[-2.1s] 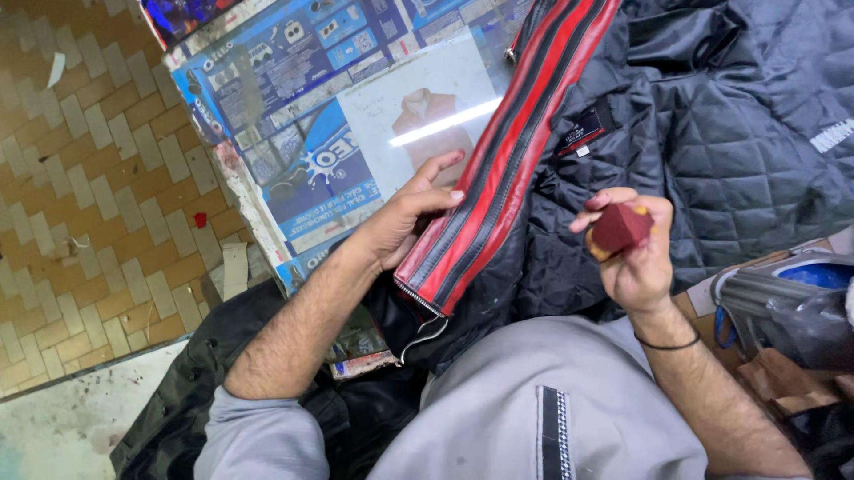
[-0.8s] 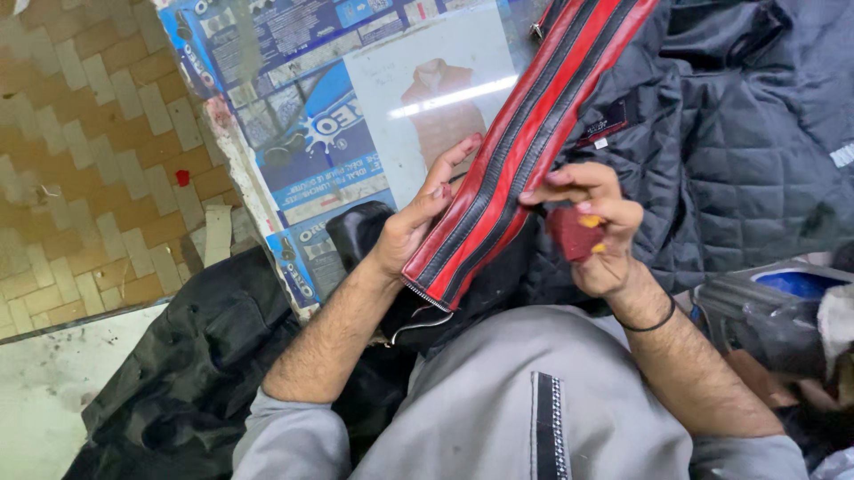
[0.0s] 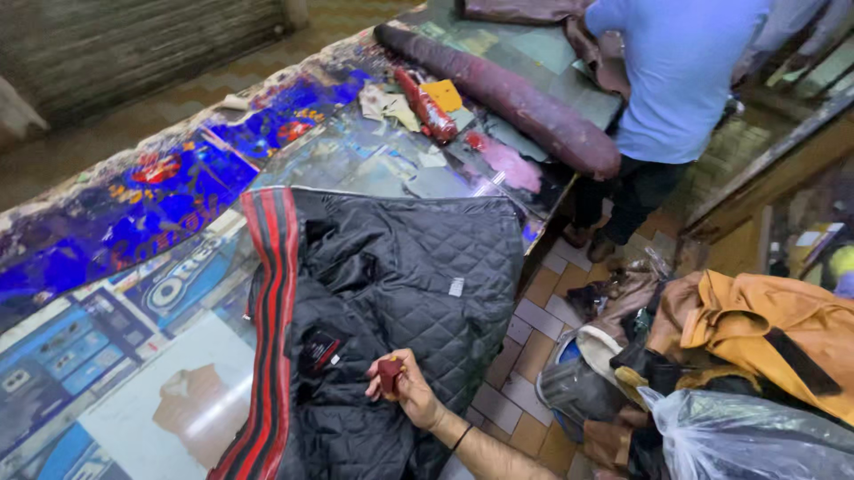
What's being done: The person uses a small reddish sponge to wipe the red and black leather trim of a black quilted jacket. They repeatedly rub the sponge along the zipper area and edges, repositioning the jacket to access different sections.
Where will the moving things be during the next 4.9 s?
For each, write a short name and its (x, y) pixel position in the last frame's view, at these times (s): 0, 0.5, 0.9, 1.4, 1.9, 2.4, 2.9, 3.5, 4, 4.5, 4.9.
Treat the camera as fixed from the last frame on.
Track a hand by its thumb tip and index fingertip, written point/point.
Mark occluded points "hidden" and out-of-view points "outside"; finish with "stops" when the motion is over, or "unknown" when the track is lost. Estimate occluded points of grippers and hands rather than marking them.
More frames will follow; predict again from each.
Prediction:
black quilted jacket with red leather trim: (360, 349) (355, 331) (352, 319) (320, 356) (320, 356) (320, 356) (320, 356) (320, 356) (320, 356) (320, 356) (316, 405)
small red-stained yellow sponge: (388, 375) (395, 375) (376, 362) (396, 291) (380, 298) (392, 301) (449, 296) (524, 166) (520, 173) (488, 194) (412, 309)
right hand: (404, 375)/(388, 361) (406, 373)/(390, 358) (390, 359)/(372, 345) (414, 284)/(388, 275) (397, 289)/(372, 285) (407, 292)/(382, 290) (456, 288)/(440, 279) (522, 172)/(524, 157) (518, 178)/(515, 170) (496, 198)/(497, 183) (429, 302)/(412, 285)

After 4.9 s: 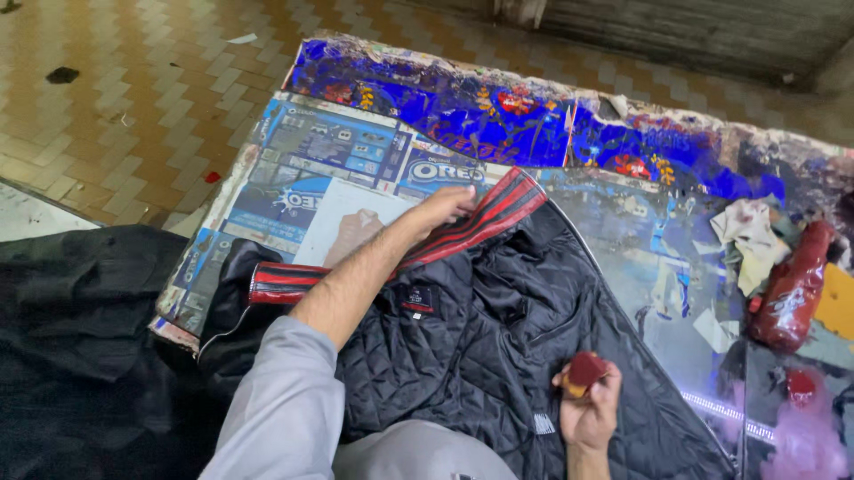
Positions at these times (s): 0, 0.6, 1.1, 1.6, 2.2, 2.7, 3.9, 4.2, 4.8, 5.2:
black quilted jacket with red leather trim: (460, 333) (462, 340) (458, 346) (473, 325) (480, 315) (467, 338) (499, 329) (497, 324) (477, 314) (472, 316)
small red-stained yellow sponge: (583, 373) (590, 380) (593, 378) (609, 417) (604, 309) (629, 399) (612, 373) (594, 333) (580, 304) (568, 306)
left hand: (475, 192)/(480, 197) (499, 204)/(496, 221) (502, 210)/(504, 223) (485, 227)/(487, 196) (478, 349)/(492, 316) (445, 392)/(461, 373) (573, 271)/(565, 284) (573, 269)/(560, 286) (564, 265)/(563, 282) (565, 269)/(563, 287)
right hand: (603, 388)/(606, 362) (606, 394)/(609, 364) (608, 395)/(613, 365) (625, 432)/(633, 401) (627, 312)/(620, 294) (644, 412)/(639, 386) (631, 384)/(628, 366) (582, 340)/(622, 325) (573, 311)/(590, 296) (563, 306)/(576, 293)

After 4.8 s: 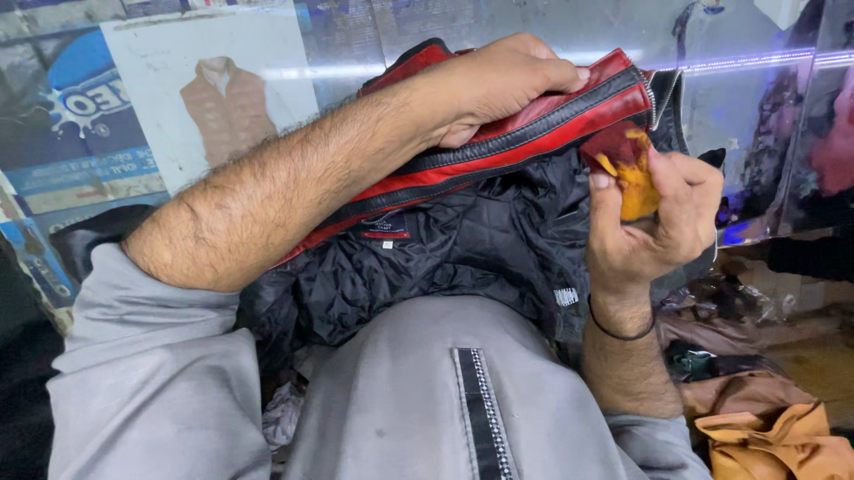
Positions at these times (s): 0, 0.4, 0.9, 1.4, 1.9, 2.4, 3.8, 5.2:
small red-stained yellow sponge: (623, 164) (600, 171) (584, 172) (573, 177) (556, 183) (647, 150) (659, 212) (640, 156)
left hand: (584, 79)/(582, 111) (585, 85)/(580, 118) (587, 87)/(582, 120) (589, 91)/(584, 122) (587, 90)/(584, 122) (589, 93)/(584, 124) (535, 102)/(504, 112) (567, 65)/(571, 99)
right hand: (605, 171)/(647, 153) (587, 165)/(619, 151) (566, 167)/(589, 156) (565, 171)/(587, 162) (556, 176)/(578, 162) (629, 143)/(658, 136) (659, 230)/(685, 205) (602, 155)/(658, 154)

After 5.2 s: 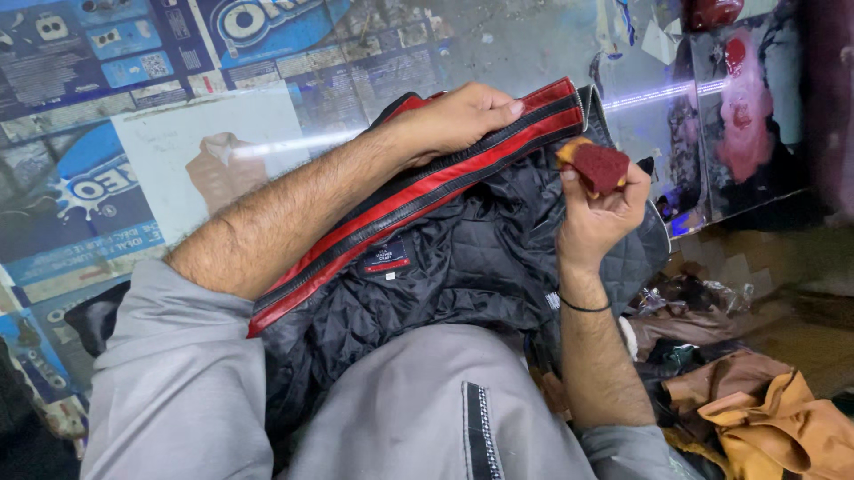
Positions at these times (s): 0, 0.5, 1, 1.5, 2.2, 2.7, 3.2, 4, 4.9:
small red-stained yellow sponge: (595, 165) (565, 150) (619, 129) (546, 156) (583, 203) (568, 204) (553, 203) (536, 192) (484, 219)
left hand: (523, 106)/(531, 132) (516, 105)/(525, 132) (515, 108)/(526, 132) (515, 107)/(523, 133) (500, 130)/(504, 144) (505, 147)/(511, 165) (505, 154)/(507, 172) stops
right hand: (565, 170)/(609, 161) (548, 143)/(576, 141) (581, 126)/(611, 129) (545, 146)/(565, 144) (568, 214)/(602, 188) (571, 220)/(580, 178) (550, 217)/(561, 181) (524, 188)/(541, 182) (480, 210)/(493, 200)

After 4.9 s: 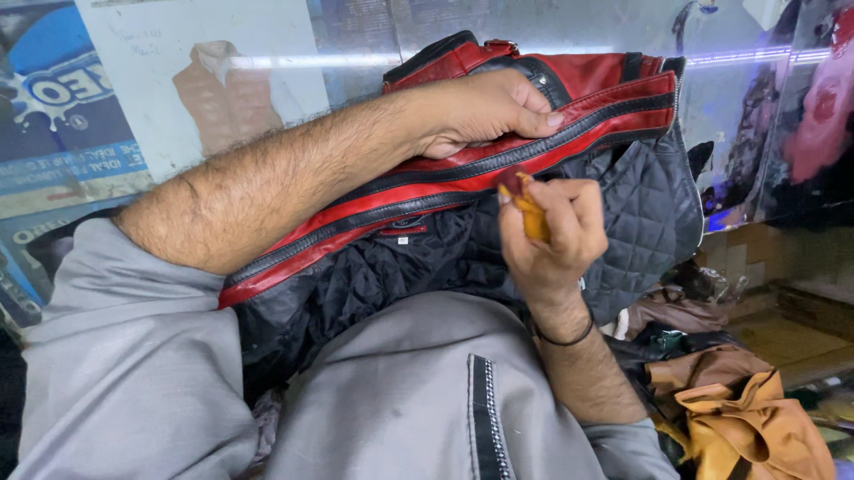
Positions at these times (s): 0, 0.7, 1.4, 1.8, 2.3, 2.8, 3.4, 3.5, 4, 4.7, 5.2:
black quilted jacket with red leather trim: (458, 216) (452, 213) (456, 212) (457, 213) (462, 210) (469, 210) (469, 207) (468, 205) (479, 212) (490, 218) (482, 212)
small red-stained yellow sponge: (524, 203) (539, 223) (559, 183) (543, 190) (570, 183) (602, 172) (620, 180) (615, 188) (594, 223) (580, 215) (581, 211)
left hand: (560, 122)/(557, 145) (531, 127)/(495, 141) (522, 128)/(515, 161) (524, 130)/(509, 165) (522, 128)/(518, 162) (523, 125)/(522, 159) (527, 130)/(524, 138) (518, 133)/(533, 123) (548, 117)/(564, 63) (515, 126)/(585, 43) (534, 118)/(590, 23)
right hand: (521, 189)/(544, 184) (524, 215)/(548, 212) (539, 171)/(563, 171) (526, 179)/(549, 179) (544, 168)/(568, 172) (574, 157)/(600, 159) (618, 188)/(641, 167) (618, 198)/(634, 174) (614, 241)/(601, 203) (602, 229)/(586, 196) (602, 229)/(584, 193)

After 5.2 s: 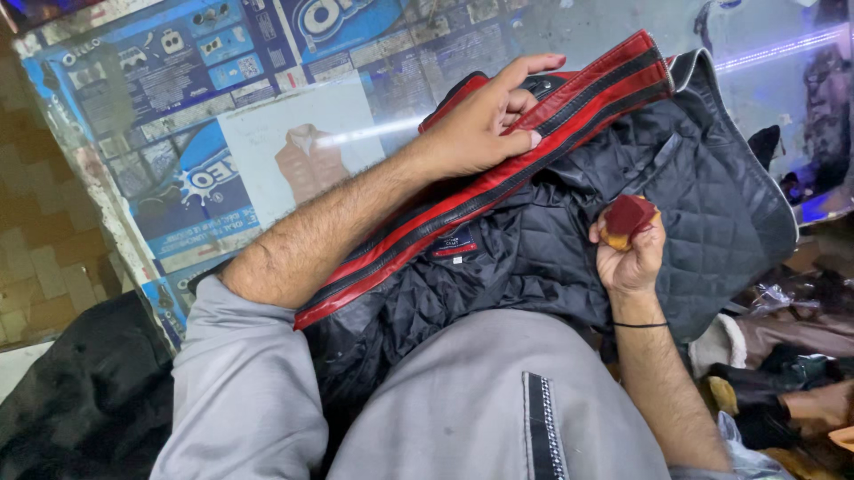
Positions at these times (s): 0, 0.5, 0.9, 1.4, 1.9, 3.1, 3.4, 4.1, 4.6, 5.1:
black quilted jacket with red leather trim: (507, 229) (505, 229) (502, 226) (502, 225) (502, 226) (503, 224) (501, 225) (526, 246) (521, 247) (542, 241)
small red-stained yellow sponge: (627, 220) (625, 220) (627, 220) (632, 219) (629, 219) (625, 219) (620, 220) (601, 221) (610, 225) (702, 211)
left hand: (536, 142)/(562, 59) (542, 131)/(556, 72) (508, 153)/(535, 85) (485, 177)/(532, 92) (512, 150)/(527, 91) (505, 156)/(529, 84) (513, 152)/(536, 81) (520, 147)/(544, 76) (518, 147)/(526, 123) (439, 205)/(442, 153)
right hand: (650, 233)/(629, 203) (649, 232)/(628, 201) (650, 232)/(633, 201) (655, 233)/(636, 205) (653, 233)/(634, 203) (650, 232)/(630, 200) (645, 232)/(624, 202) (624, 233)/(603, 202) (631, 236)/(612, 209) (715, 229)/(716, 191)

